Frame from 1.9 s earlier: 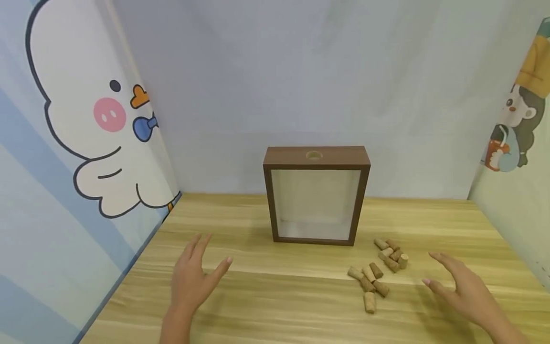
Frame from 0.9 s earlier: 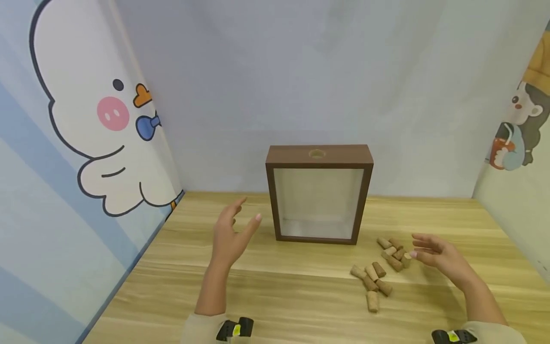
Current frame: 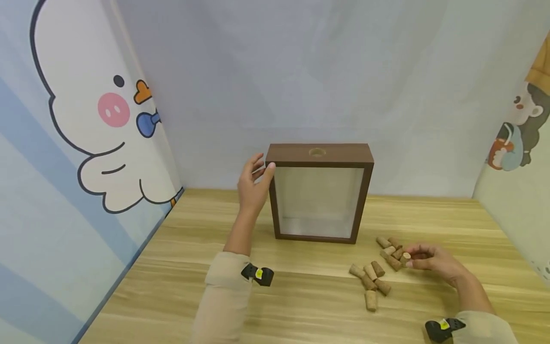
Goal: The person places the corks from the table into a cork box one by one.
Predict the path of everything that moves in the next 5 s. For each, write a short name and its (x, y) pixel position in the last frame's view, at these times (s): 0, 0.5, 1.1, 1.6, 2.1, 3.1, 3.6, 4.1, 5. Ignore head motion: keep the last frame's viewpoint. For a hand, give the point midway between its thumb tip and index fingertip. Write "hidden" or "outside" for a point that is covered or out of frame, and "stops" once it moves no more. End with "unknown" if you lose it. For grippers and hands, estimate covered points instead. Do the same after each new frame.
pale cork: (406, 259) (409, 258) (410, 250) (390, 231) (375, 208) (339, 150) (320, 140) (318, 169) (295, 220)
left hand: (265, 159) (272, 158) (273, 153) stops
right hand: (395, 252) (397, 251) (397, 243) (380, 227) (369, 201) (336, 151) (318, 139) (316, 143) (353, 193)

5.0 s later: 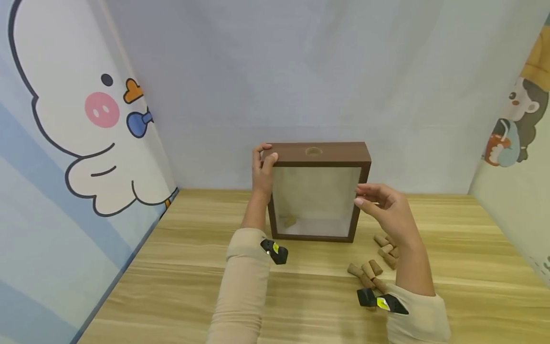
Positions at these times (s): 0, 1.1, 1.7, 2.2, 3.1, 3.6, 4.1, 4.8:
brown cork: (392, 263) (392, 263) (393, 260) (395, 257) (366, 218) (354, 198) (355, 167) (336, 147)
right hand: (350, 193) (391, 234) (385, 255) (387, 252) (358, 214) (347, 200) (347, 165) (329, 149)

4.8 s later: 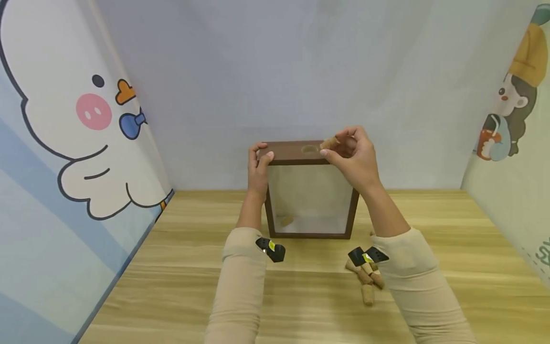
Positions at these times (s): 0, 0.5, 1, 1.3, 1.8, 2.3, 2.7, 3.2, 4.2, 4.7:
brown cork: (330, 144) (312, 145) (310, 169) (281, 227) stops
brown cork: (395, 249) (395, 249) (395, 249) (395, 249) (395, 249) (395, 249) (395, 249) (395, 248) (381, 229) (359, 203)
right hand: (323, 147) (309, 139) (309, 140) (320, 161) (338, 204) (371, 215) (382, 229) (383, 243) (370, 225) (348, 201)

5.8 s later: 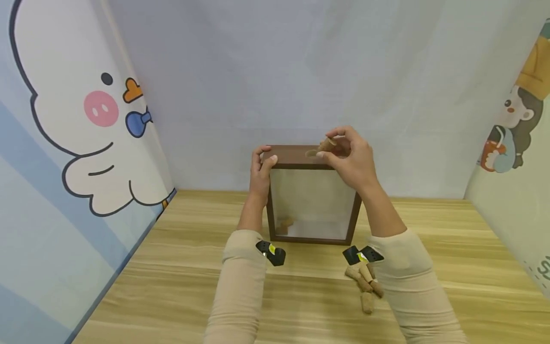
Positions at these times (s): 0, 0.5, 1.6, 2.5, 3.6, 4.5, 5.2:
brown cork: (326, 145) (315, 147) (278, 225) stops
brown cork: (389, 243) (389, 243) (389, 243) (389, 243) (390, 242) (394, 240) (367, 219)
right hand: (317, 148) (309, 148) (332, 197) (380, 231) (377, 243) (381, 240) (356, 216)

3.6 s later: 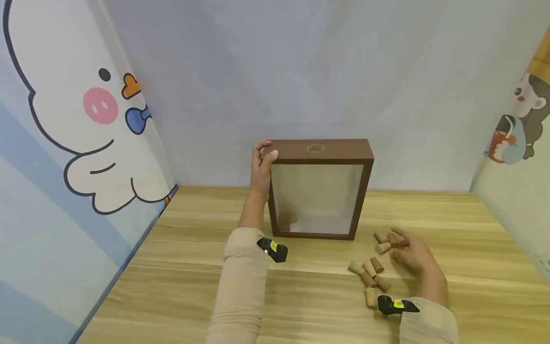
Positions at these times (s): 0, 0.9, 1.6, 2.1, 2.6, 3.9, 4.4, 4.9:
brown cork: (394, 237) (399, 235) (372, 214) (343, 184) (326, 145) (322, 221) stops
right hand: (382, 238) (386, 235) (360, 211) (330, 183) (317, 146) (345, 190) (375, 209) (375, 229)

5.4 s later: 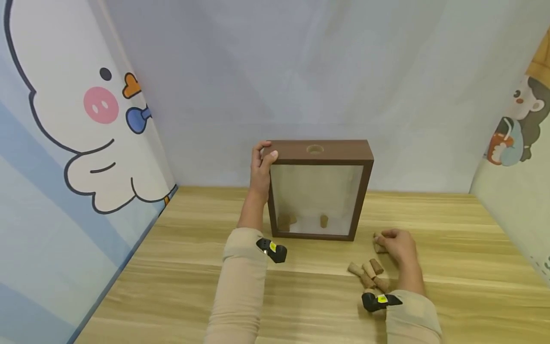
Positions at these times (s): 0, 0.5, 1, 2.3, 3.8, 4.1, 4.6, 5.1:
tan cork: (379, 239) (380, 233) (386, 206) (326, 142) (298, 224) stops
right hand: (370, 232) (372, 227) (376, 202) (322, 142) (343, 205) (360, 211) (375, 224) (370, 235)

